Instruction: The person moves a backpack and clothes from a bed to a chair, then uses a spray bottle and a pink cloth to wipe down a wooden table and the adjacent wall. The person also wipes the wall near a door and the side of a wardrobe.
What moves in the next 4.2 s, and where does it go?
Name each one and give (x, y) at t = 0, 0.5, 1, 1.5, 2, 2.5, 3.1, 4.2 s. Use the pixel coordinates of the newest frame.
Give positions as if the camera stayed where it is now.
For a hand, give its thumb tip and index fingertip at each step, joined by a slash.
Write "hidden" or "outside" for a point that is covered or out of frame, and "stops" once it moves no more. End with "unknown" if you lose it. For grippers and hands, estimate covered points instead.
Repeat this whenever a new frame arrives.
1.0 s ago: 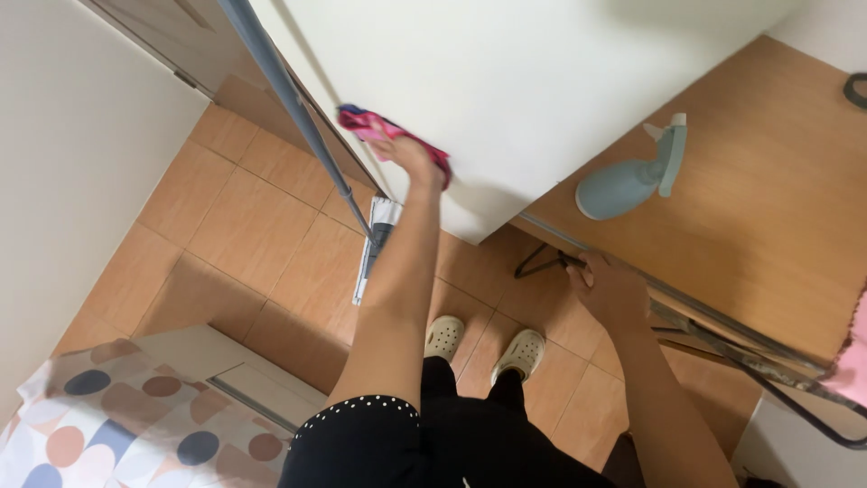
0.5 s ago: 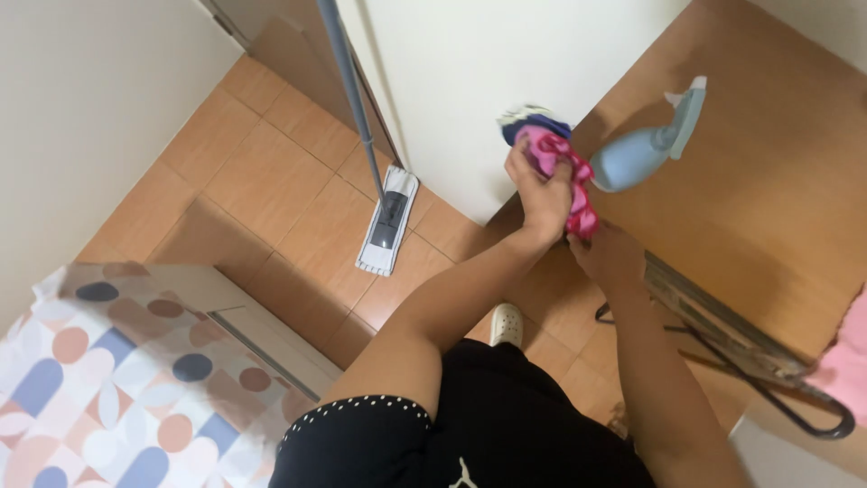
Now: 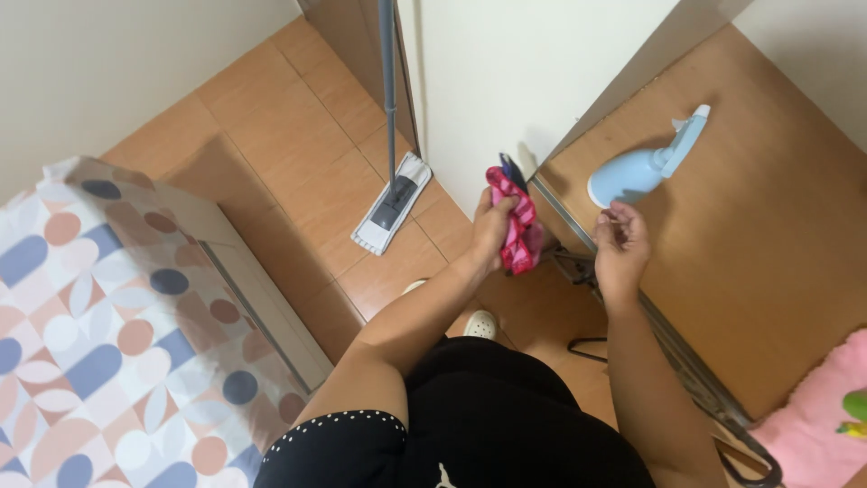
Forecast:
pink cloth: (518, 224) (535, 142) (468, 131) (509, 193) (576, 239) (552, 233) (451, 193) (473, 113)
dark blue and black rag: (513, 172) (508, 96) (448, 106) (513, 151) (636, 222) (651, 227) stops
light blue spray bottle: (639, 169) (639, 169) (639, 169) (639, 169) (639, 169) (639, 169) (576, 204) (593, 167)
left hand: (514, 199)/(513, 188) (519, 120)/(502, 104) (460, 118)/(459, 107) (506, 175)/(514, 160) (573, 210)/(588, 201) (548, 205)/(554, 202) (416, 174)/(437, 164) (485, 97)/(470, 101)
right hand: (600, 220)/(608, 207) (594, 218)/(607, 207) (583, 214)/(599, 201) (572, 206)/(594, 190) (651, 228)/(659, 213) (637, 208)/(700, 179) (563, 200)/(568, 162) (611, 146)/(651, 134)

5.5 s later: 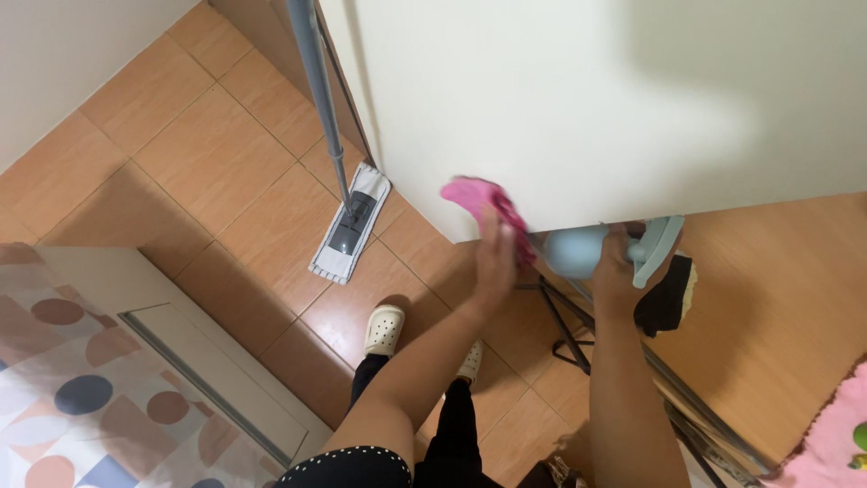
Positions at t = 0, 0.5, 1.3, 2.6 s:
pink cloth: (485, 206) (427, 132) (527, 221) outside
light blue spray bottle: (599, 251) (599, 245) (601, 257) outside
left hand: (495, 215)/(473, 187) (464, 149)/(439, 124) (499, 185)/(505, 157) outside
right hand: (621, 233)/(657, 211) (615, 227)/(656, 205) (608, 230)/(644, 192) outside

